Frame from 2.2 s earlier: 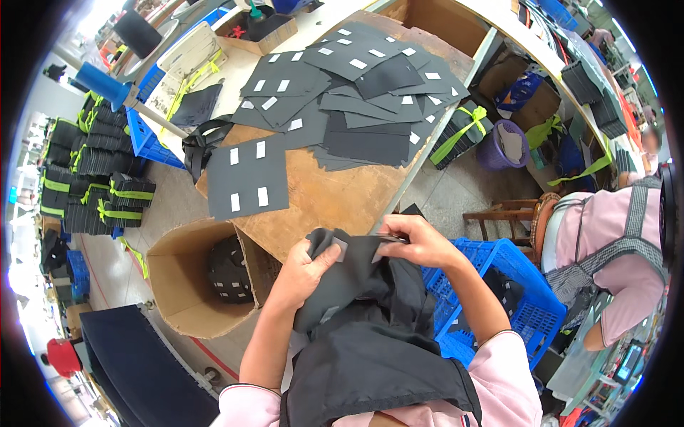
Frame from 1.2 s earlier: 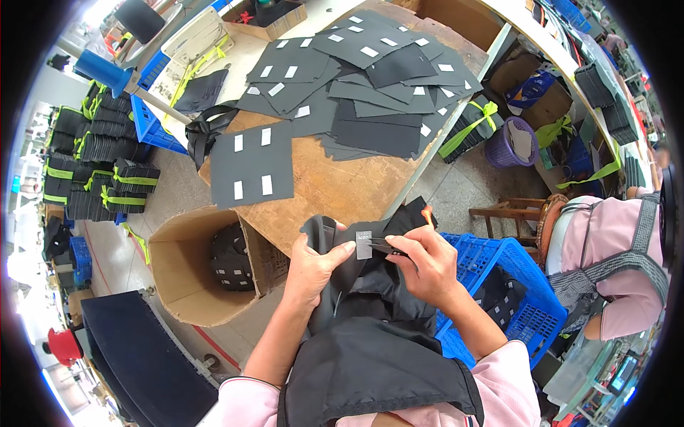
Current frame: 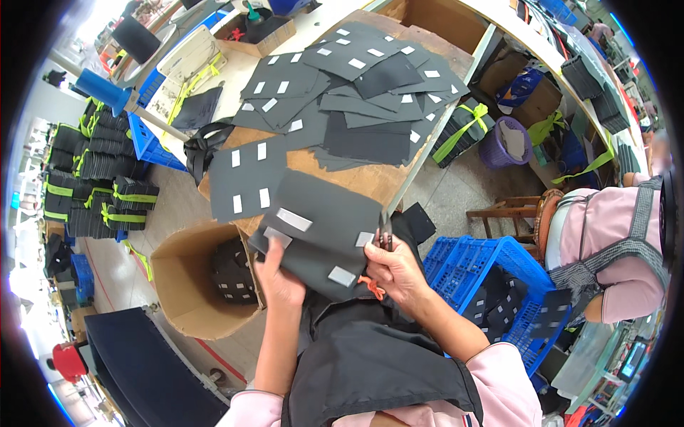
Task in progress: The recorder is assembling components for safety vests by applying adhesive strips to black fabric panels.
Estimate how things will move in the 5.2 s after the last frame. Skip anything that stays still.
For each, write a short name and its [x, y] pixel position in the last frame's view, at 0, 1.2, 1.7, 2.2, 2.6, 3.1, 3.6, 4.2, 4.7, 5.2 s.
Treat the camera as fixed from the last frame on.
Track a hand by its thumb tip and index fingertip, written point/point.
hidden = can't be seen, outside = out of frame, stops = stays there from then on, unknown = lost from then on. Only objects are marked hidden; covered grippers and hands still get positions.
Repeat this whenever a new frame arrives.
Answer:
black fabric panel with white strips: [318, 233] [348, 271] [354, 269] [356, 266] [352, 264] [261, 189] [257, 183] stops
black fabric panel with white strips: [351, 52] [351, 52] [351, 52] [351, 52] [351, 52] [351, 52] [349, 54] [356, 223] [343, 257] [343, 264]
thread snips with orange tie: [385, 237] [399, 237] [392, 255] [381, 252] [386, 250] [388, 126] [353, 81] [348, 275] [368, 237] [378, 241]
left hand: [274, 239]/[269, 225] [339, 243]/[341, 238] [345, 241]/[336, 236] [352, 246]/[337, 237] [347, 242]/[333, 235] [218, 194]/[178, 187] [279, 197]/[257, 183] [329, 208]/[329, 203] [340, 235]/[337, 219] [344, 249]/[338, 221]
right hand: [369, 244]/[370, 241] [383, 252]/[385, 247] [386, 260]/[395, 242] [381, 259]/[384, 244] [383, 256]/[387, 242] [381, 130]/[388, 119] [357, 86]/[358, 80] [357, 272]/[342, 261] [368, 242]/[369, 226] [376, 248]/[380, 232]

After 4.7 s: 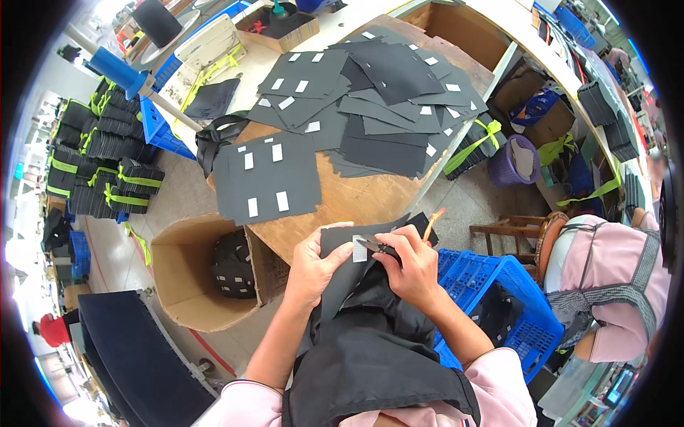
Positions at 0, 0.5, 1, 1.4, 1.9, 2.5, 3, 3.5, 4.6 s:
black fabric panel with white strips: [355, 267] [354, 274] [355, 277] [358, 279] [361, 295] [356, 289] [343, 240] [361, 299] [366, 293]
thread snips with orange tie: [379, 248] [390, 253] [391, 263] [384, 261] [401, 242] [399, 263] [407, 241] [408, 278] [391, 277]
left hand: [353, 244]/[351, 227] [355, 257]/[351, 229] [355, 263]/[352, 233] [359, 265]/[356, 233] [364, 261]/[365, 256] [354, 257]/[358, 254] [285, 258]/[245, 226] [361, 258]/[362, 257] [361, 253]/[361, 240]
right hand: [379, 253]/[382, 237] [387, 260]/[393, 244] [389, 266]/[394, 252] [386, 268]/[388, 257] [382, 265]/[383, 255] [392, 266]/[398, 251] [383, 247]/[384, 243] [396, 277]/[407, 259] [393, 280]/[399, 268]

